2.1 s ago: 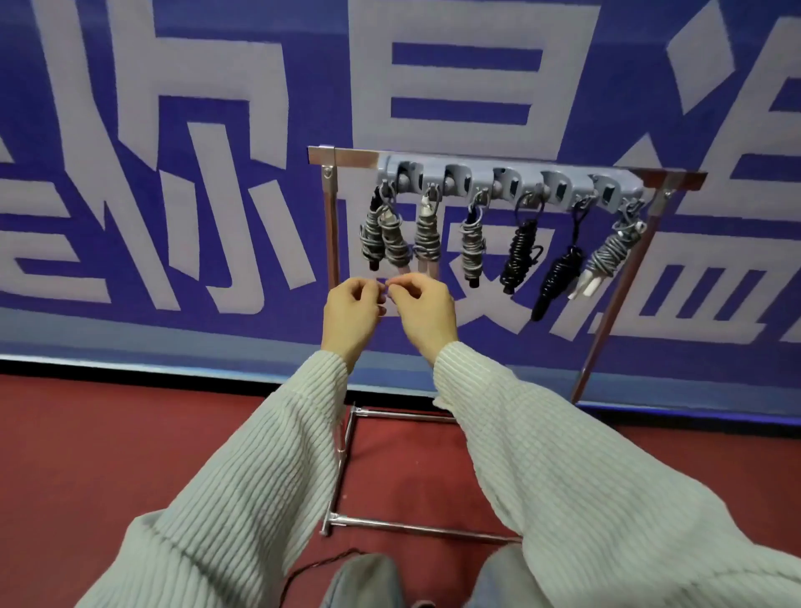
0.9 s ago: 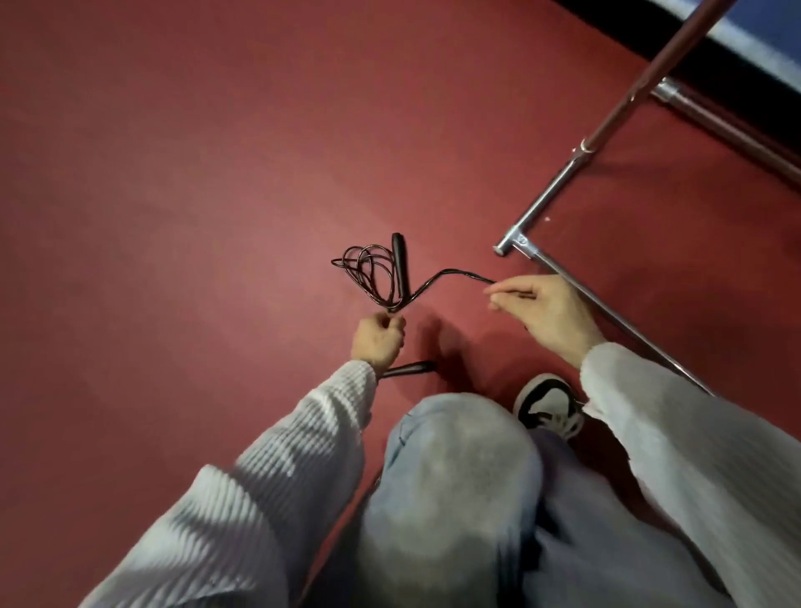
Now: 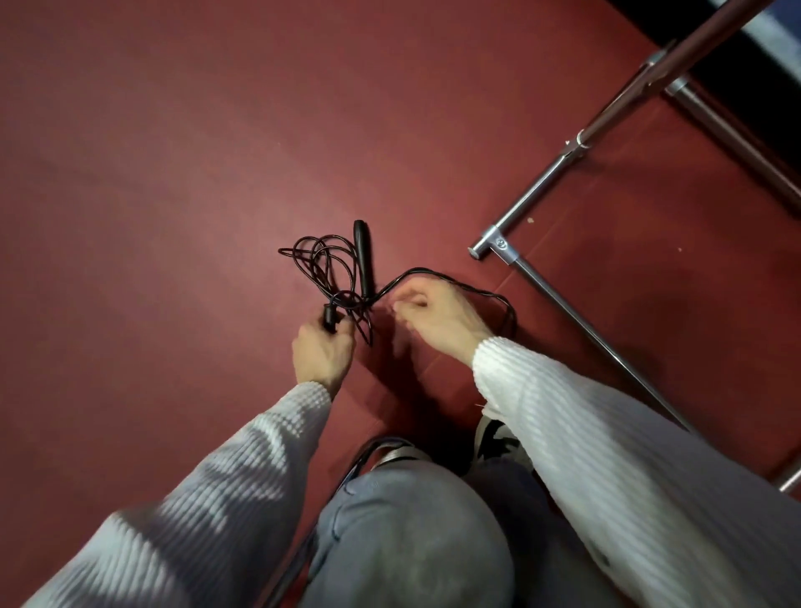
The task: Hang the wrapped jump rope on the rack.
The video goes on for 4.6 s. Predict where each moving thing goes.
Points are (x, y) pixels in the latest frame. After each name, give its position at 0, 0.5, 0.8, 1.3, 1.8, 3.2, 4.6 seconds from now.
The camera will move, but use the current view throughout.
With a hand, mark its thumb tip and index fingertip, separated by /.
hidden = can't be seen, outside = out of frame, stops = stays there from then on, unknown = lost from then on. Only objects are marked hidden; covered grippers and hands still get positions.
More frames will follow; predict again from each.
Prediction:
black jump rope: (347, 283) (358, 260) (369, 272) (410, 239) hidden hidden hidden
left hand: (344, 319)/(343, 330) (379, 273)/(358, 272) (378, 275)/(362, 282) (456, 183)/(455, 228) unknown
right hand: (396, 304)/(389, 302) (482, 372)/(475, 372) (481, 371)/(472, 371) (541, 339)/(530, 351) unknown

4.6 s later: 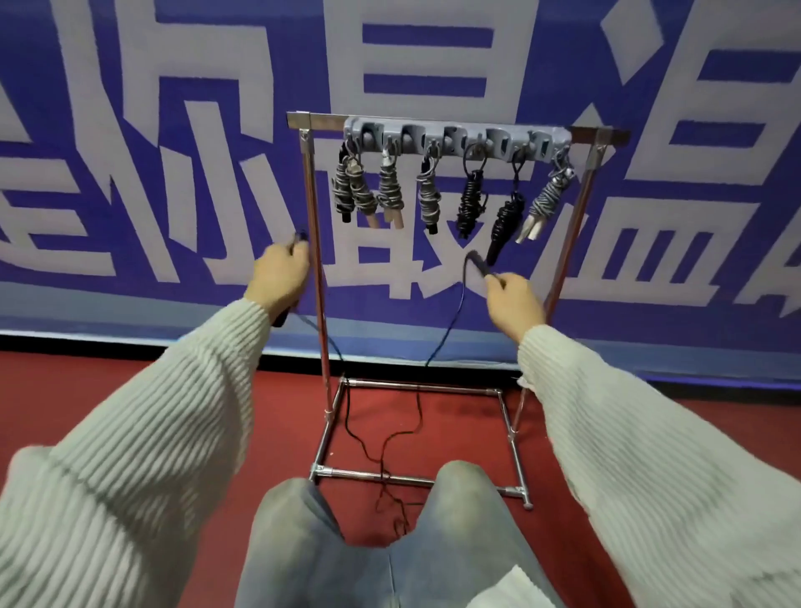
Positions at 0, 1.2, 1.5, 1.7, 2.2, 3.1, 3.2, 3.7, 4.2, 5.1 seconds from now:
black jump rope: (413, 426) (394, 310) (389, 314) (392, 300) (358, 271) (363, 303) (359, 299) (423, 407) (384, 355) (384, 355)
left hand: (306, 244)/(309, 269) (393, 295)/(415, 299) (401, 302)/(411, 305) (413, 308)/(409, 310) (363, 272)/(367, 263) (363, 283)/(375, 302) (359, 273)/(366, 286) (417, 407)/(418, 425) (384, 360)/(370, 366) (390, 373)/(377, 369)
right hand: (483, 287)/(487, 306) (398, 299)/(401, 294) (424, 301)/(413, 293) (418, 317)/(411, 266) (389, 333)/(387, 346) (424, 315)/(421, 346) (422, 316)/(418, 346) (410, 355)/(416, 373) (413, 380)/(417, 388) (407, 382)/(403, 400)

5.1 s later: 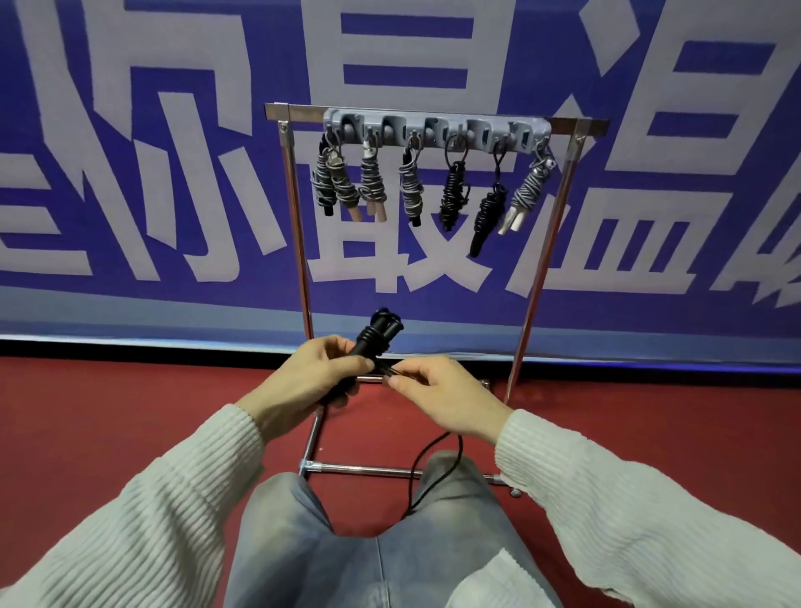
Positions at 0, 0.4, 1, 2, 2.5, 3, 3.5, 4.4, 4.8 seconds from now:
black jump rope: (367, 349) (369, 359) (382, 349) (364, 348) (349, 352) (377, 372) (406, 351) (413, 398) (419, 410)
left hand: (373, 366)/(360, 363) (369, 373)/(354, 378) (388, 383)/(384, 378) (379, 376)/(374, 384) (372, 385)/(360, 383) (363, 394)/(356, 386) (407, 382)/(398, 380) (394, 402)/(387, 395) (425, 448)/(416, 416)
right hand: (390, 374)/(387, 392) (389, 387)/(410, 402) (400, 362)/(398, 374) (400, 380)/(391, 398) (435, 366)/(433, 389) (390, 373)/(396, 381) (410, 362)/(421, 376) (399, 374)/(404, 369) (394, 376)/(402, 370)

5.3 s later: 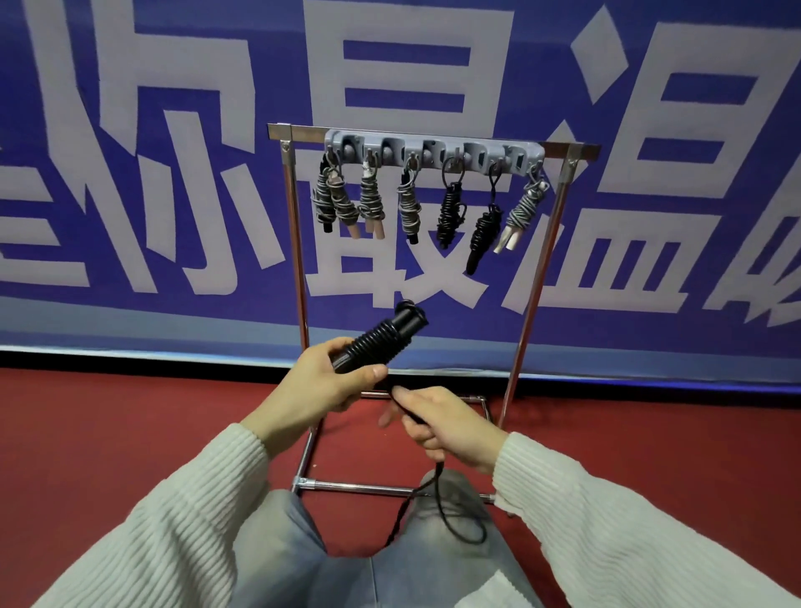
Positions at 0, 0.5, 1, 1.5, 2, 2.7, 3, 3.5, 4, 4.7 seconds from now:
black jump rope: (373, 347) (337, 348) (418, 450) (400, 380) (387, 370) (357, 365) (437, 459) (398, 374) (399, 368) (377, 380)
left hand: (388, 367)/(375, 360) (351, 367)/(351, 357) (389, 478)/(385, 464) (407, 372)/(399, 392) (367, 346)/(397, 381) (363, 371)/(355, 363) (436, 458)/(428, 466) (418, 376)/(409, 391) (394, 328)/(418, 374) (370, 364)/(392, 391)
right hand: (391, 387)/(382, 422) (425, 382)/(427, 389) (397, 402)/(394, 398) (403, 398)/(397, 418) (394, 383)/(383, 409) (435, 398)/(438, 402) (422, 400)/(417, 398) (418, 383)/(417, 409) (406, 398)/(391, 407) (400, 399)/(395, 411)

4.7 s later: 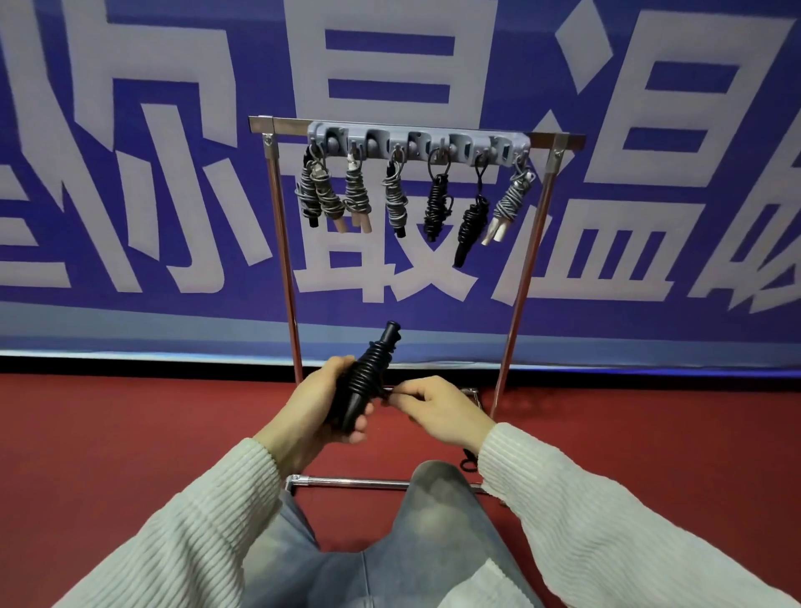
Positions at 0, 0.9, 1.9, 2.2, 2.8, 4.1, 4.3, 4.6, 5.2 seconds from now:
black jump rope: (364, 375) (370, 321) (359, 285) (358, 288) (340, 291) (295, 314) (293, 304) (268, 289) (260, 306)
left hand: (356, 359)/(380, 386) (385, 332)/(381, 334) (362, 289)/(377, 300) (358, 296)/(373, 305) (349, 285)/(357, 297) (301, 288)/(307, 296) (297, 279)/(305, 286) (277, 265)/(280, 274) (275, 287)/(273, 300)
right hand: (388, 393)/(384, 406) (444, 380)/(430, 350) (371, 366)/(343, 380) (379, 377)/(352, 388) (373, 370)/(386, 363) (461, 329)/(467, 332) (445, 324)/(451, 349) (465, 345)/(481, 361) (477, 357)/(487, 364)

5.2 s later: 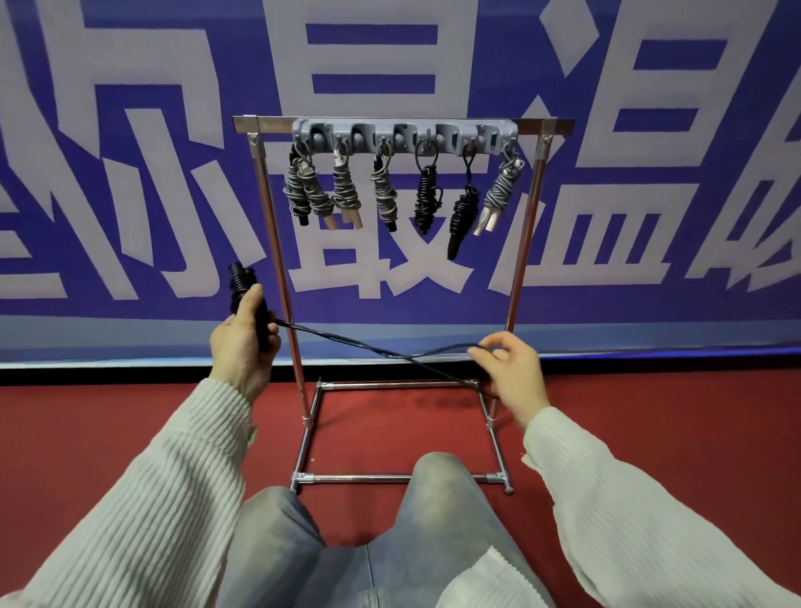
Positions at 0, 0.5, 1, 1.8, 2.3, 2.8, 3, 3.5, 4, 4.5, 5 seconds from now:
black jump rope: (250, 306) (361, 318) (339, 330) (401, 372) (365, 344) (379, 383) (416, 422) (419, 419) (381, 369) (355, 367) (420, 475)
left hand: (264, 287)/(264, 300) (375, 327)/(372, 333) (355, 352)/(336, 327) (404, 403)/(397, 350) (371, 362)/(379, 349) (393, 412)/(385, 386) (419, 459)/(423, 434) (419, 464)/(408, 415) (395, 382)/(394, 381) (358, 370)/(354, 354) (418, 501)/(423, 493)
right hand: (471, 347)/(482, 354) (433, 379)/(426, 338) (395, 354)/(394, 367) (404, 368)/(404, 380) (392, 358)/(393, 379) (398, 398)/(409, 398) (393, 410)/(404, 408) (403, 395)/(405, 401) (396, 382)/(402, 406) (404, 397)/(389, 382) (400, 454)/(399, 445)

